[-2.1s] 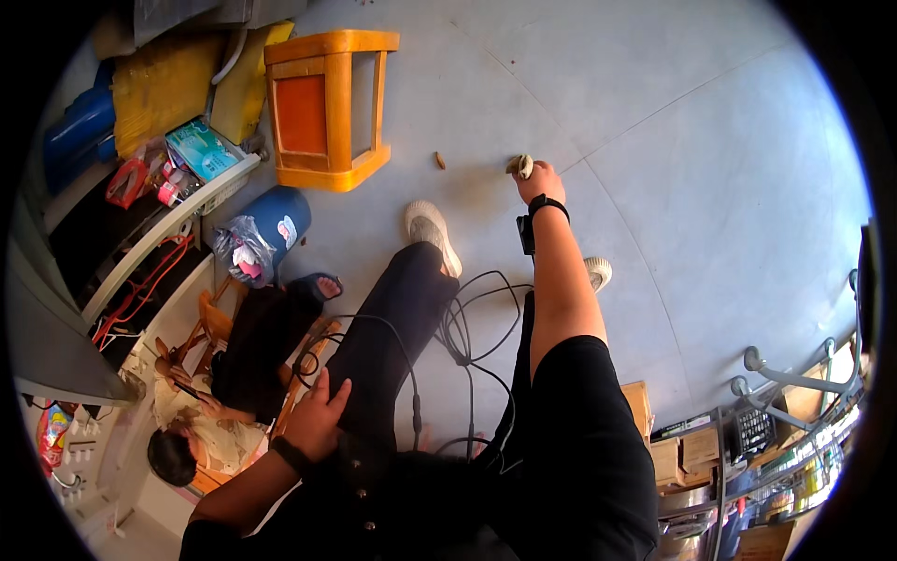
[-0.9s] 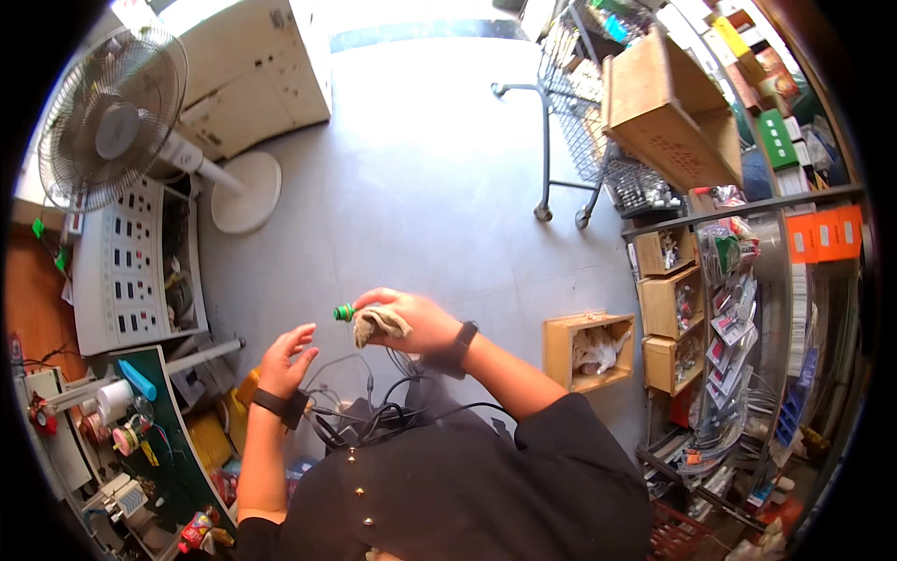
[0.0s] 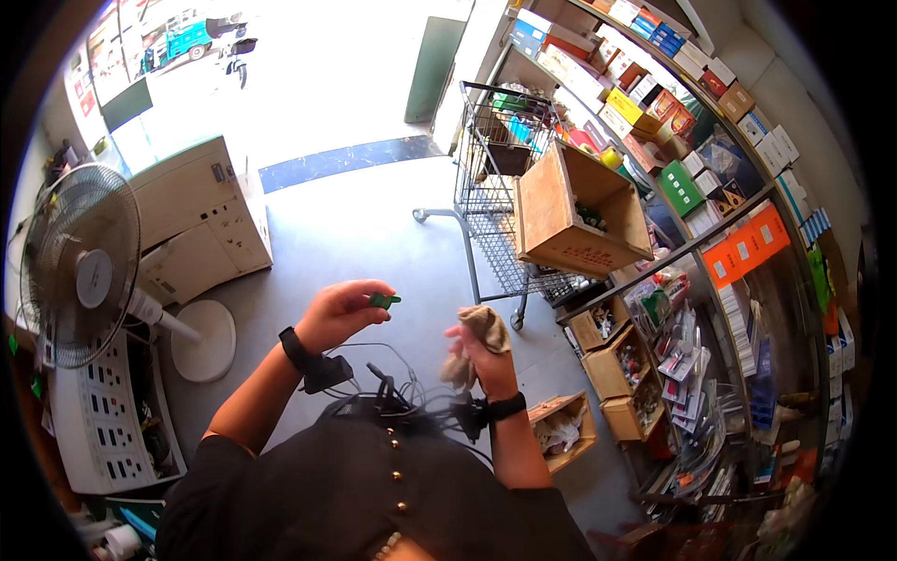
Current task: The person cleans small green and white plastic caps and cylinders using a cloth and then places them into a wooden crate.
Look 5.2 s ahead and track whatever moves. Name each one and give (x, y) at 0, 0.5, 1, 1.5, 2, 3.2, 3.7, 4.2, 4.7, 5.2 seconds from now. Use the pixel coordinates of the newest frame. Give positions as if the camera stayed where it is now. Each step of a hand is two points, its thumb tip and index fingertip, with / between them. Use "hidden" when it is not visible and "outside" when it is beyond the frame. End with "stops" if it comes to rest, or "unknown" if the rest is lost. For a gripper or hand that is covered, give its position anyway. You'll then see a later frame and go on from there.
beige cleaning cloth: (479, 334) (555, 347) (582, 278) (563, 228) (568, 207) (602, 240) (598, 248) stops
green plastic cap: (383, 300) (522, 270) (574, 253) (551, 206) (561, 178) (597, 225) (597, 223) (596, 226) stops
left hand: (381, 315)/(392, 295) (517, 281)/(531, 263) (577, 263)/(582, 255) (547, 213)/(555, 207) (558, 187)/(569, 177) (598, 225)/(600, 234) (591, 225)/(602, 225) (590, 228)/(603, 227) (588, 228)/(605, 226) (589, 238)/(610, 231)
right hand: (464, 328)/(462, 316) (593, 329)/(570, 312) (580, 286)/(589, 255) (566, 231)/(567, 209) (564, 211)/(570, 192) (598, 247)/(611, 224) (592, 251)/(604, 230) stops

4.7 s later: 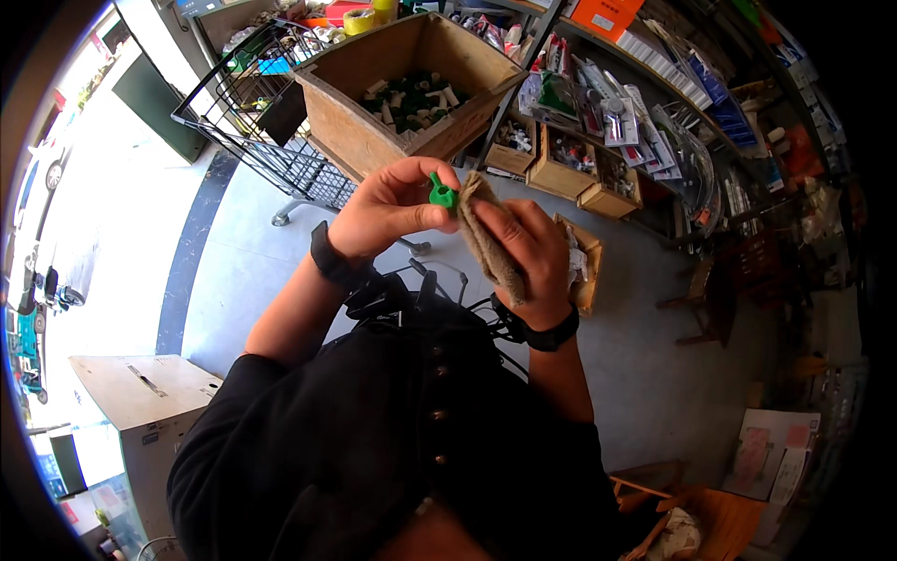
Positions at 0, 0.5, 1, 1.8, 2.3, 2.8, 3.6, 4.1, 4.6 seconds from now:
beige cleaning cloth: (486, 238) (484, 240) (496, 241) (480, 256) (478, 256) (479, 250) (481, 254) (498, 248) (499, 239)
left hand: (437, 215)/(457, 178) (452, 225)/(470, 176) (440, 238)/(457, 179) (440, 210)/(448, 181) (432, 226)/(458, 193) (440, 210)/(467, 192) (429, 194)/(453, 177) (428, 181)/(452, 175) (429, 193)/(459, 180)
right hand: (484, 240)/(481, 198) (475, 239)/(472, 200) (487, 242)/(483, 204) (475, 259)/(464, 222) (475, 253)/(457, 230) (477, 250)/(461, 220) (479, 250)/(462, 224) (493, 247)/(481, 219) (490, 245)/(483, 213)

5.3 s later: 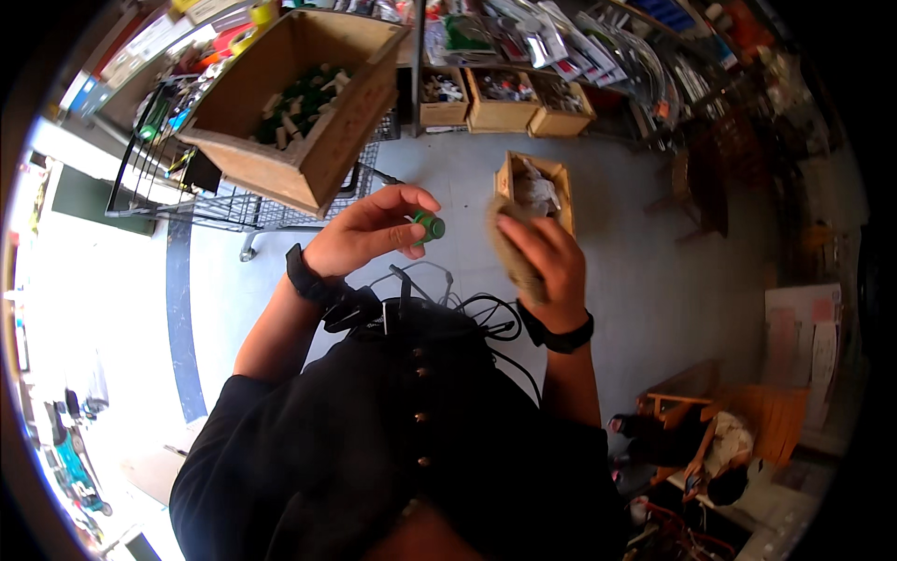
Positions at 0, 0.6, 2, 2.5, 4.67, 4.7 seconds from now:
beige cleaning cloth: (513, 248) (643, 309) (568, 155) (603, 176) (540, 84) (542, 86)
green plastic cap: (428, 227) (606, 206) hidden hidden hidden hidden
left hand: (419, 233)/(435, 210) (557, 178)/(580, 153) (290, 128)/(301, 111) (291, 131)/(289, 127) (516, 69)/(516, 32) (517, 72)/(516, 33)
right hand: (512, 253)/(507, 217) (639, 311)/(648, 289) (565, 157)/(563, 127) (599, 180)/(602, 148) (533, 88)/(526, 46) (535, 89)/(528, 48)

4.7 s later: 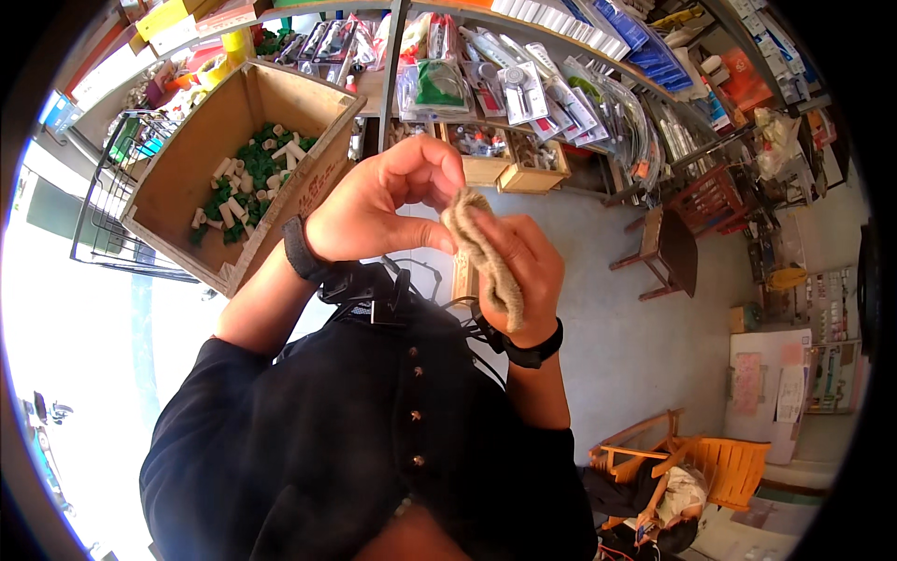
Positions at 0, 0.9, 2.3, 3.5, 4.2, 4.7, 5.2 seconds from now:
beige cleaning cloth: (484, 257) (485, 262) (486, 257) (491, 268) (494, 269) (538, 285) (596, 362)
white plastic cap: hidden (456, 209) (443, 205) (437, 208) (454, 212) (482, 216) (562, 256)
left hand: (448, 256)/(459, 185) (442, 235)/(479, 183) (428, 205)/(455, 181) (430, 231)/(457, 189) (443, 236)/(471, 168) (472, 231)/(493, 199) (559, 271)/(572, 250)
right hand: (478, 249)/(472, 207) (467, 257)/(475, 218) (480, 247)/(477, 207) (475, 265)/(478, 224) (486, 264)/(487, 223) (532, 286)/(543, 240) (588, 365)/(614, 327)

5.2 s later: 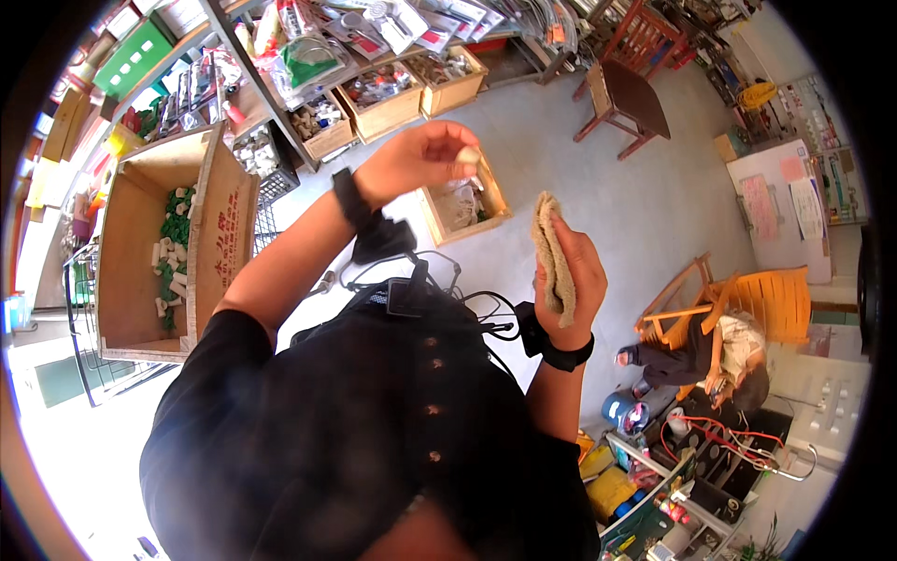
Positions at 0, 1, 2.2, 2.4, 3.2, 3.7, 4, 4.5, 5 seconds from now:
beige cleaning cloth: (552, 259) (492, 200) (469, 211) (477, 218) (521, 228) (437, 209) (401, 229) (416, 221) (387, 229)
green plastic cap: hidden hidden hidden hidden (143, 168) (342, 171) (352, 189) (348, 174) (319, 191)
left hand: (469, 174)/(477, 145) (131, 183)/(134, 172) (220, 241)/(220, 226) (213, 240)/(213, 232) (146, 176)/(147, 154) (324, 181)/(355, 143) (351, 222)/(387, 161) (328, 181)/(355, 147) (291, 195)/(320, 159)
right hand: (548, 265)/(552, 211) (488, 200)/(478, 156) (467, 211)/(458, 166) (477, 219)/(462, 169) (513, 225)/(514, 180) (426, 213)/(409, 157) (393, 230)/(366, 187) (415, 236)/(383, 181) (381, 222)/(355, 196)

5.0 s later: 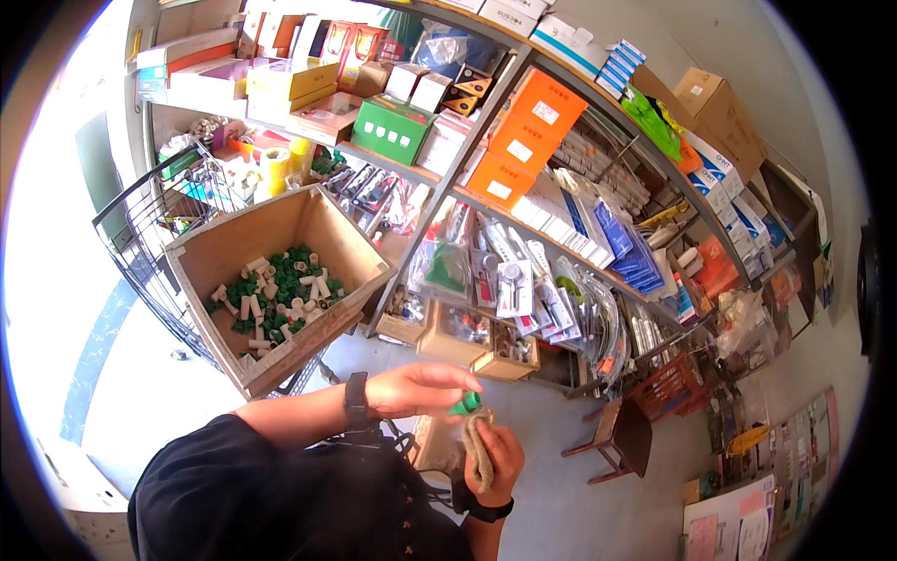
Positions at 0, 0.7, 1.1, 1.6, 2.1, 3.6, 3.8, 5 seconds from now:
beige cleaning cloth: (478, 449) (472, 450) (472, 453) (505, 433) (483, 436) (468, 446) (480, 444) (478, 446)
left hand: (453, 392)/(479, 388) (446, 426)/(472, 410) (454, 432)/(483, 411) (455, 397)/(480, 385) (456, 390)/(480, 388) (453, 418)/(480, 403) (449, 398)/(474, 394) (454, 402)/(473, 397)
right hand: (473, 442)/(479, 421) (462, 443)/(466, 429) (462, 442)/(469, 428) (518, 432)/(501, 412) (472, 429)/(486, 406) (459, 439)/(465, 420) (470, 436)/(478, 417) (472, 437)/(478, 420)

